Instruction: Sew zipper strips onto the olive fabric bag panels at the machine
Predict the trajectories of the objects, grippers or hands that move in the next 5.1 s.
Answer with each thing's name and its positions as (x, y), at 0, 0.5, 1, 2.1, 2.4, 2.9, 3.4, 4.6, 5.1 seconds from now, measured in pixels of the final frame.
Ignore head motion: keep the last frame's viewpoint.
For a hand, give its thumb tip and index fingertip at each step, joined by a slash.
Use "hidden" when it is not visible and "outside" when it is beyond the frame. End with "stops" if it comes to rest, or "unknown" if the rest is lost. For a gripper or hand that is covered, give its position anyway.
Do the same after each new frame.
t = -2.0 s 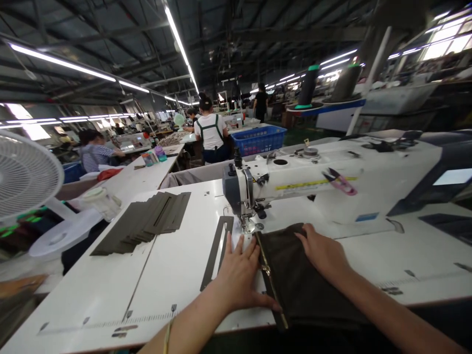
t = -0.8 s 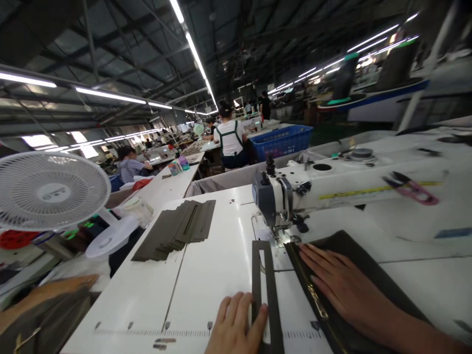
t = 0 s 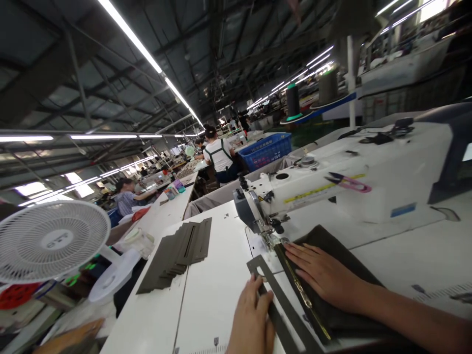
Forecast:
olive fabric panel with gold zipper: (332, 285) (339, 286) (335, 274) (335, 271) (318, 260) (312, 250) (315, 254) (317, 259) (317, 255)
olive slotted zipper strip: (282, 308) (304, 298) (302, 289) (296, 281) (284, 272) (281, 264) (284, 269) (282, 268) (283, 263)
left hand: (264, 315)/(270, 294) (281, 271)/(289, 264) (283, 268)/(289, 266) (282, 268)/(287, 262) (273, 258)/(277, 255) (272, 257)/(276, 251) (272, 257)/(277, 251) (276, 269)/(281, 262) (278, 267)/(281, 262)
right hand: (297, 271)/(283, 255) (300, 277)/(281, 258) (304, 276)/(281, 253) (304, 276)/(280, 256) (293, 268)/(271, 250) (293, 264)/(270, 245) (294, 267)/(272, 249) (307, 301)/(293, 300) (303, 295)/(288, 296)

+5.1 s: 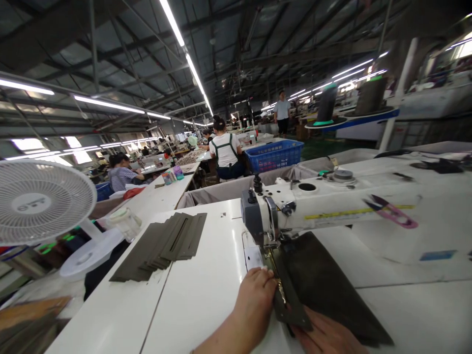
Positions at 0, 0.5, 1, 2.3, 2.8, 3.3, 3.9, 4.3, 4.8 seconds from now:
olive fabric panel with gold zipper: (326, 285) (316, 267) (315, 259) (312, 261) (313, 264) (313, 263) (309, 254) (306, 250) (305, 248)
olive slotted zipper strip: (283, 285) (278, 267) (275, 263) (286, 272) (284, 274) (281, 269) (277, 259) (274, 258) (271, 255)
left hand: (275, 288)/(280, 283) (269, 269)/(273, 267) (269, 280)/(277, 265) (278, 287)/(282, 286) (273, 294)/(282, 282) (274, 285)/(281, 284) (270, 266)/(274, 268) (268, 271)/(275, 269) (267, 262)/(272, 263)
right hand: (302, 331)/(283, 326) (293, 298)/(277, 297) (285, 276)/(273, 269) (283, 251)/(287, 259) (289, 273)/(282, 271) (292, 293)/(274, 289) (284, 269)/(269, 271) (287, 267)/(277, 261) (285, 257)/(274, 261)

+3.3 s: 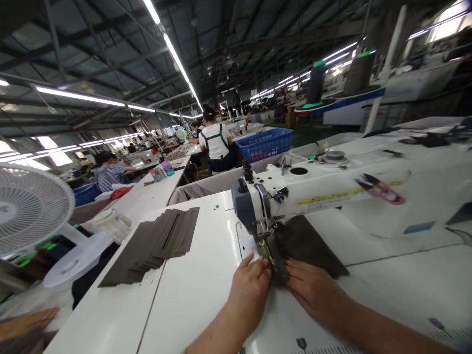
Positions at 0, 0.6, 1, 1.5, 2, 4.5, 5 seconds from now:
olive fabric panel with gold zipper: (306, 248) (302, 238) (299, 235) (298, 234) (298, 232) (306, 258) (296, 253)
olive slotted zipper strip: (275, 257) (271, 247) (268, 246) (265, 244) (265, 245) (297, 237) (290, 241)
left hand: (269, 273)/(276, 271) (265, 254)/(269, 256) (263, 260)/(269, 257) (261, 251)/(266, 252) (260, 248)/(264, 251) (260, 261)/(261, 251) (268, 264)/(262, 254)
right hand: (287, 279)/(270, 277) (279, 256)/(264, 260) (282, 254)/(271, 249) (279, 245)/(268, 249) (276, 244)/(268, 250) unknown

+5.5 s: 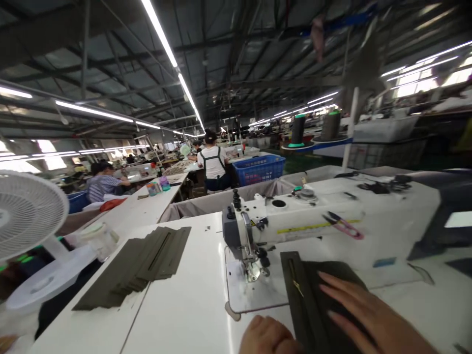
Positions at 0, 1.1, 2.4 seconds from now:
pink thread snips: (344, 226) (345, 227) (295, 284)
left hand: (292, 344)/(296, 341) (278, 289)/(282, 288) (275, 282)/(282, 287)

